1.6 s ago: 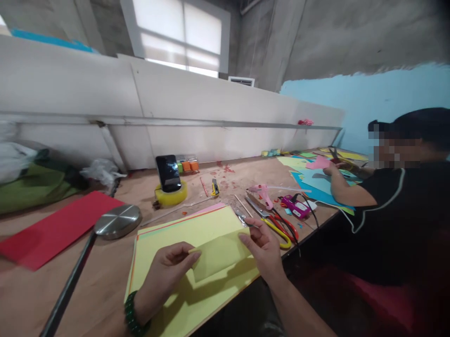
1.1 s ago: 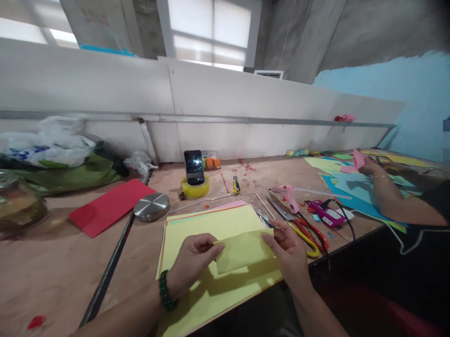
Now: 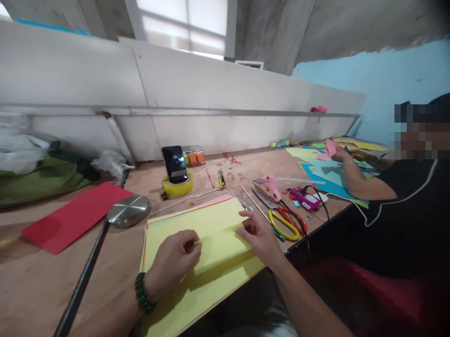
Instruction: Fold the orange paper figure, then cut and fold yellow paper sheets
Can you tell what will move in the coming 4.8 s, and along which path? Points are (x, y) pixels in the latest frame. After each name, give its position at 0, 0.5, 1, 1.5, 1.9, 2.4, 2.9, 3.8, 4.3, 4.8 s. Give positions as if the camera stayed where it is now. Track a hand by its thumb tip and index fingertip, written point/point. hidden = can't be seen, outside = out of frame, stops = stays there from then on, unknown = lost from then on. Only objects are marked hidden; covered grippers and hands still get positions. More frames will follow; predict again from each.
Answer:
small yellow square paper sheet: (219, 248) (221, 247) (220, 249) (218, 251) (215, 251) (218, 257) (222, 259) (216, 264) (215, 262) (220, 256)
left hand: (198, 246)/(193, 254) (200, 246)/(195, 255) (197, 247)/(194, 256) (192, 267)/(218, 264) (187, 272)/(220, 271) (184, 277)/(216, 284) (186, 278)/(218, 278) (167, 321)/(204, 290) (179, 312)/(203, 288) (178, 320)/(203, 289)
right hand: (236, 229)/(238, 216) (238, 228)/(242, 214) (237, 231)/(238, 216) (237, 237)/(229, 224) (233, 254)/(223, 270) (227, 266)/(226, 280) (256, 257)/(247, 269) (241, 266)/(235, 275) (233, 278)/(235, 280) (257, 255)/(251, 265)

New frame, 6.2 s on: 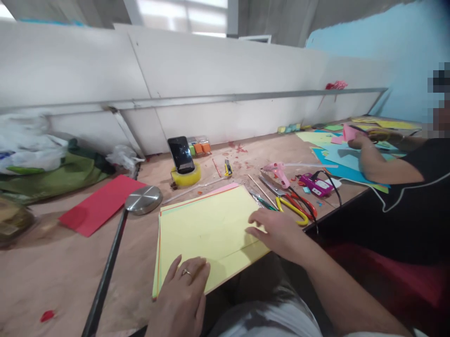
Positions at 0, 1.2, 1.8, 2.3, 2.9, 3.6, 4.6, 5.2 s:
small yellow square paper sheet: (224, 242) (220, 253) (223, 253) (223, 237) (225, 244) (228, 243) (225, 254) (222, 245)
left hand: (192, 287)/(213, 268) (202, 280)/(220, 266) (195, 263)/(207, 242) (205, 259)/(219, 238) (205, 270)/(207, 256) (203, 257)/(210, 229) (197, 279)/(214, 267) (205, 270)/(208, 274)
right hand: (247, 227)/(250, 225) (233, 258)/(227, 263) (247, 247)/(238, 241) (247, 232)/(240, 223) (257, 246)/(249, 253) (256, 237)/(243, 225) (250, 252)/(235, 256) (236, 242)/(232, 235)

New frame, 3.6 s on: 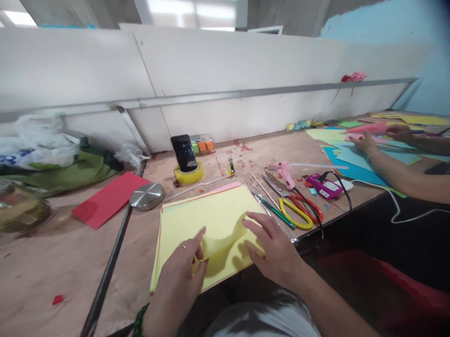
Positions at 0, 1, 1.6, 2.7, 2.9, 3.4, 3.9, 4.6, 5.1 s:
small yellow square paper sheet: (224, 244) (222, 254) (220, 245) (216, 242) (215, 244) (214, 246) (220, 249) (219, 266) (218, 277)
left hand: (199, 256)/(208, 229) (194, 277)/(210, 267) (201, 269)/(204, 273) (196, 263)/(190, 284) (196, 263)/(191, 282) (199, 262)/(199, 259) (209, 252)/(210, 247) (212, 252)/(202, 268) (212, 254)/(202, 274)
right hand: (254, 240)/(241, 227) (248, 254)/(231, 258) (234, 243)/(231, 235) (232, 232)/(239, 231) (223, 238)/(230, 221) (226, 250)/(230, 230) (228, 249)/(227, 227) (225, 249)/(222, 247) (218, 254)/(220, 254)

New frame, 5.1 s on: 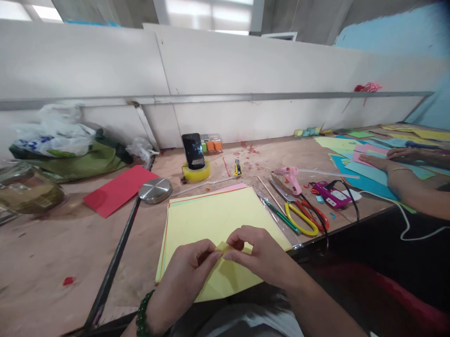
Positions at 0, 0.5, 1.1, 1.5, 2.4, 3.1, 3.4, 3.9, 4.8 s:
small yellow square paper sheet: (224, 273) (223, 276) (219, 265) (216, 253) (220, 255) (224, 245) (223, 244) (220, 242) (223, 246)
left hand: (219, 251)/(208, 269) (220, 252)/(208, 272) (210, 243)/(198, 264) (196, 235)/(188, 253) (211, 233)/(206, 250) (208, 262)/(223, 260) (204, 268)/(224, 258) (205, 269)/(224, 264) (186, 277)/(208, 263)
right hand: (224, 252)/(226, 251) (224, 249)/(227, 258) (230, 259)/(230, 249) (237, 245)/(232, 234) (218, 239)/(208, 219) (222, 228)/(215, 212) (226, 226)/(217, 212) (228, 255)/(227, 265) (256, 259)/(255, 269)

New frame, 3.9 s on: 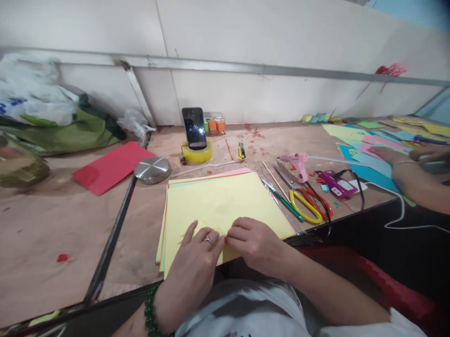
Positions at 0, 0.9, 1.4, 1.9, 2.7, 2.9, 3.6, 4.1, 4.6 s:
small yellow square paper sheet: (222, 226) (225, 230) (221, 227) (217, 230) (224, 220) (225, 221) (219, 223) (222, 230) (229, 239)
left hand: (206, 251)/(225, 246) (186, 258)/(209, 245) (164, 264)/(185, 249) (191, 254)/(204, 240) (200, 234)/(207, 210) (191, 237)/(208, 212) (213, 261)/(208, 226) (189, 255)/(208, 237) (193, 249)/(216, 243)
right hand: (230, 238)/(229, 247) (260, 243)/(257, 252) (271, 243)/(264, 251) (235, 246)/(230, 251) (239, 230)/(239, 207) (240, 223)/(243, 203) (235, 257)/(226, 243) (245, 236)/(243, 242) (250, 263)/(245, 244)

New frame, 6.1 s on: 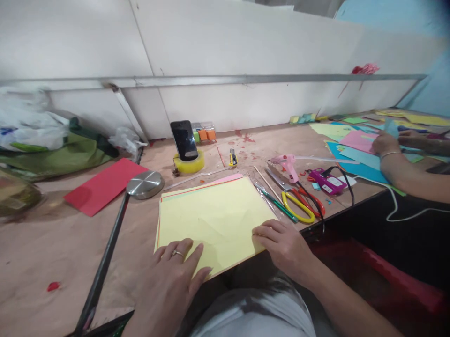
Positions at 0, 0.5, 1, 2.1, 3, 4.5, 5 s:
small yellow square paper sheet: (225, 234) (226, 232) (227, 233) (225, 246) (219, 241) (210, 228) (210, 228)
left hand: (200, 264)/(203, 248) (204, 245)/(193, 207) (205, 243)/(215, 218) (186, 259)/(208, 248) (186, 257)/(206, 243) (209, 274)/(215, 255) (208, 271)/(215, 255)
right hand: (264, 236)/(251, 243) (266, 237)/(254, 243) (265, 234)/(255, 228) (251, 249)/(237, 251) (240, 236)/(230, 241) (223, 236)/(230, 238) (222, 235)/(230, 238)

